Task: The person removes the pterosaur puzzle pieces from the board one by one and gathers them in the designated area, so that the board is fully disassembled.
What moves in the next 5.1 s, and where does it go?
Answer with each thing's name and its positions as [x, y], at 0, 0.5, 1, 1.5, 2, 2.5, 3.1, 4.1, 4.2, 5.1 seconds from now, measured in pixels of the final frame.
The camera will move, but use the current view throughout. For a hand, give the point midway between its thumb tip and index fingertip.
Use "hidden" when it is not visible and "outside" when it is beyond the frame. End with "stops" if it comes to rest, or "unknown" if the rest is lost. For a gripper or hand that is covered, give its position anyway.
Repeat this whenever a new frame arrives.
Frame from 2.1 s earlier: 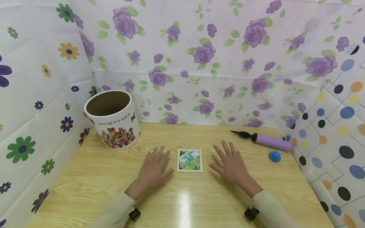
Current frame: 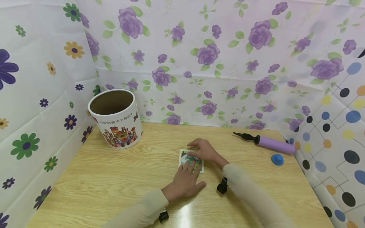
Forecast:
brown and white corner puzzle piece: [185, 155] [185, 154] [185, 154] [185, 154] [185, 154] [186, 152] [206, 152] [211, 156] [211, 156] hidden
right hand: [185, 148] [181, 152] [181, 153] [181, 152] [182, 151] [185, 147] [204, 146] [209, 151] [209, 151] [197, 148]

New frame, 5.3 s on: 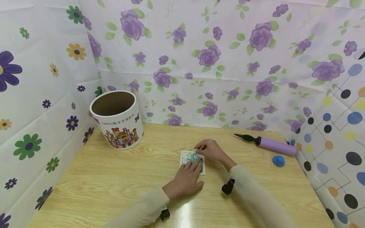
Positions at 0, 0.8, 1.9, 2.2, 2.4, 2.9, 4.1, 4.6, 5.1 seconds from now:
teal and white edge puzzle piece: [192, 156] [191, 156] [192, 156] [192, 155] [193, 154] [201, 153] [221, 157] stops
right hand: [193, 149] [185, 154] [189, 152] [190, 151] [191, 149] [200, 149] [219, 153] [219, 153] [213, 150]

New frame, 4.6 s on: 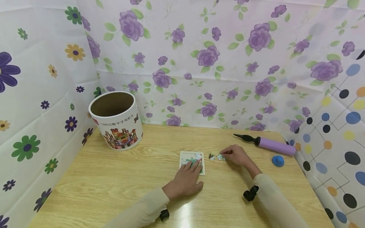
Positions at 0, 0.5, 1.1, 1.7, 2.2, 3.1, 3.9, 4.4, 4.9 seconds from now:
pale blue and white corner puzzle piece: [198, 157] [198, 157] [198, 157] [198, 157] [199, 156] [204, 156] [228, 155] [232, 158] [231, 158]
right hand: [218, 153] [212, 150] [197, 151] [193, 155] [193, 157] [200, 150] [224, 150] [228, 152] [227, 153]

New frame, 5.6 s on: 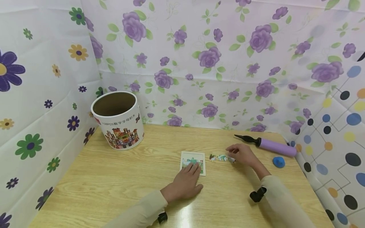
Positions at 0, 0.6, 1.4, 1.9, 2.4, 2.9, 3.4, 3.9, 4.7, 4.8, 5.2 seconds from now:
light blue edge puzzle piece: [186, 163] [186, 163] [186, 163] [186, 163] [186, 162] [186, 162] [186, 162] [187, 162] [203, 159] [206, 161] [212, 164]
right hand: [224, 151] [207, 152] [188, 154] [183, 157] [182, 158] [182, 158] [182, 157] [182, 156] [200, 154] [202, 155] [208, 159]

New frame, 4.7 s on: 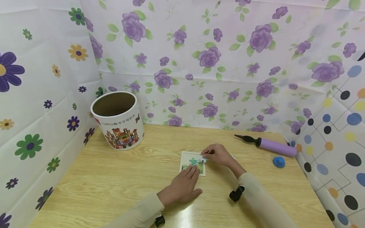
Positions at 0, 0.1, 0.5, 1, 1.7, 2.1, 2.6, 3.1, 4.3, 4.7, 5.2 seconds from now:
light blue edge puzzle piece: [203, 160] [206, 161] [212, 164] stops
teal pterosaur body puzzle piece: [193, 162] [193, 162] [193, 162] [193, 162] [193, 162] [193, 162] [193, 162] [193, 164] [193, 164] [193, 163] [202, 160]
right hand: [199, 154] [202, 155] [208, 159] [209, 161] [207, 160] [200, 157] [190, 156] [190, 158] [190, 157] [190, 156] [201, 153]

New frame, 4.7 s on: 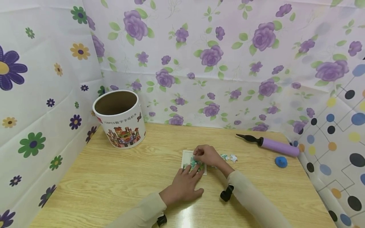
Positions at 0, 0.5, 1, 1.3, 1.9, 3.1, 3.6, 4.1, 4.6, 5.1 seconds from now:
teal pterosaur body puzzle piece: [194, 162] [203, 159] [218, 161] [223, 165] [224, 167] [224, 167] hidden hidden hidden hidden
right hand: [191, 155] [203, 152] [216, 155] [219, 158] [220, 160] [211, 155] [199, 156] [196, 158] stops

